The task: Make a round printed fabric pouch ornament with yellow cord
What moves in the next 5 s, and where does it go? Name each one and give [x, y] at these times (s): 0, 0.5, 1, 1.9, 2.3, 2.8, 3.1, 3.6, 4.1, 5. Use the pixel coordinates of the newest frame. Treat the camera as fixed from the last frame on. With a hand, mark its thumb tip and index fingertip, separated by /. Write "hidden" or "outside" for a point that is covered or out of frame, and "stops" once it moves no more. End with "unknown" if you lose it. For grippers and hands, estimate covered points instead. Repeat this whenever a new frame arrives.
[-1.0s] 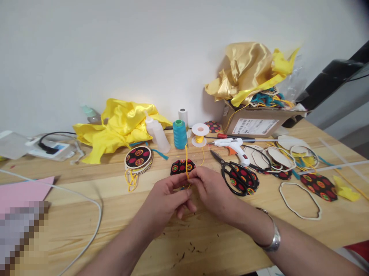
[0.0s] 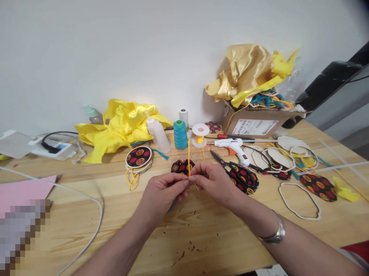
yellow cord piece: [190, 170] [191, 172] [191, 172] [183, 170] [182, 171] [184, 172] [183, 172] [185, 173] [189, 171] [190, 172]
left hand: [190, 181]/[193, 180] [191, 183]/[192, 182] [192, 184]/[192, 186] [186, 174]/[187, 179] [184, 173]/[185, 177] [185, 174]/[186, 179] [184, 175]/[184, 177] [186, 177]/[185, 176] [191, 181]/[192, 183] [189, 178]/[189, 179]
right hand: [191, 177]/[191, 180] [190, 179]/[193, 182] [189, 182]/[193, 183] [194, 172]/[195, 182] [195, 173]/[191, 178] [190, 192]/[186, 190] [189, 195]/[187, 192] [187, 198]/[185, 196] [186, 175]/[190, 182] [188, 184]/[188, 178]

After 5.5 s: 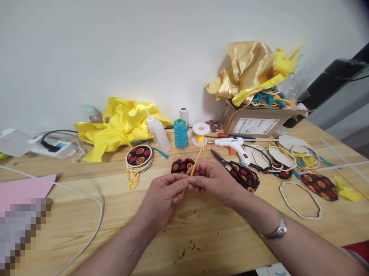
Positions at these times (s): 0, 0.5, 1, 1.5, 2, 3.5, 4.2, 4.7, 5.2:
yellow cord piece: [193, 171] [192, 172] [192, 172] [192, 173] [194, 172] [186, 172] stops
left hand: [191, 180]/[192, 180] [189, 178]/[191, 179] [187, 175]/[187, 180] [187, 182]/[193, 182] [187, 179]/[188, 171] [189, 179]/[190, 178] stops
right hand: [185, 179]/[187, 178] [192, 175]/[189, 181] [195, 172]/[194, 179] [194, 172]/[197, 180] [195, 173]/[195, 179] [193, 177]/[187, 179] [192, 179]/[193, 186] [192, 173]/[190, 178] [191, 179]/[189, 182]

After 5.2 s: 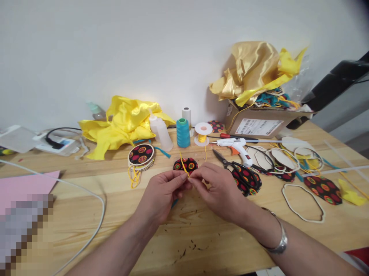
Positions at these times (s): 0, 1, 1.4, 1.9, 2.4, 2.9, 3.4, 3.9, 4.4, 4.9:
left hand: [190, 175]/[190, 178] [193, 177]/[194, 183] [196, 182]/[197, 188] [193, 179]/[194, 180] [194, 180]/[195, 180] [193, 181]/[194, 181] [194, 182]/[196, 184] [195, 182]/[197, 181] [195, 182]/[197, 182] [192, 179]/[194, 180]
right hand: [193, 178]/[191, 182] [191, 172]/[192, 178] [191, 174]/[197, 179] [188, 182]/[191, 173] [188, 181]/[190, 172] [189, 183]/[188, 174] [187, 183]/[188, 179] [187, 187]/[185, 178] [188, 185]/[186, 182] [189, 179]/[187, 181]

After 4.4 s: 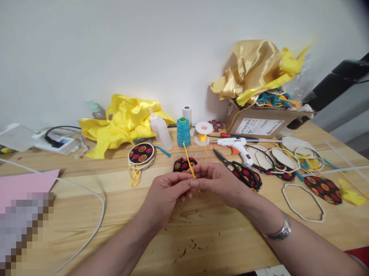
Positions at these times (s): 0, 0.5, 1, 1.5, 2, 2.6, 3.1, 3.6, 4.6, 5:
right hand: [189, 184]/[186, 181] [190, 178]/[188, 180] [189, 179]/[186, 181] [189, 183]/[184, 180] [191, 171]/[191, 182] [190, 182]/[185, 178] [188, 181]/[186, 181] [192, 178]/[191, 178] [194, 174]/[194, 179] [195, 174]/[195, 180]

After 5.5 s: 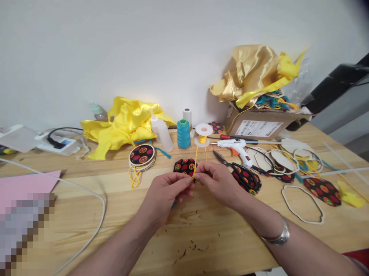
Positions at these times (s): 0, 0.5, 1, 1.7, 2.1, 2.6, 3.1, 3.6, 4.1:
left hand: [194, 178]/[195, 182] [189, 182]/[192, 182] [191, 193]/[200, 183] [195, 184]/[197, 170] [192, 182]/[198, 180] [193, 179]/[196, 182] stops

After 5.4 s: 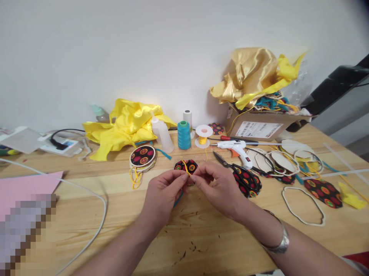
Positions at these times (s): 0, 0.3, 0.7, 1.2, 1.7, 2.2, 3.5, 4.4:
yellow cord piece: [187, 172] [188, 172] [188, 172] [189, 171] [191, 173] [192, 167] [197, 170] [195, 172]
left hand: [189, 176]/[190, 176] [189, 175]/[189, 176] [190, 176]/[190, 178] [191, 177]/[192, 179] [192, 178]/[194, 181] [193, 180]/[194, 184] [194, 180]/[196, 183] [191, 178]/[192, 181]
right hand: [195, 177]/[195, 182] [194, 182]/[193, 183] [192, 189]/[189, 186] [190, 175]/[190, 177] [193, 175]/[190, 178] [191, 180]/[190, 181] [196, 173]/[198, 181] [196, 174]/[199, 183]

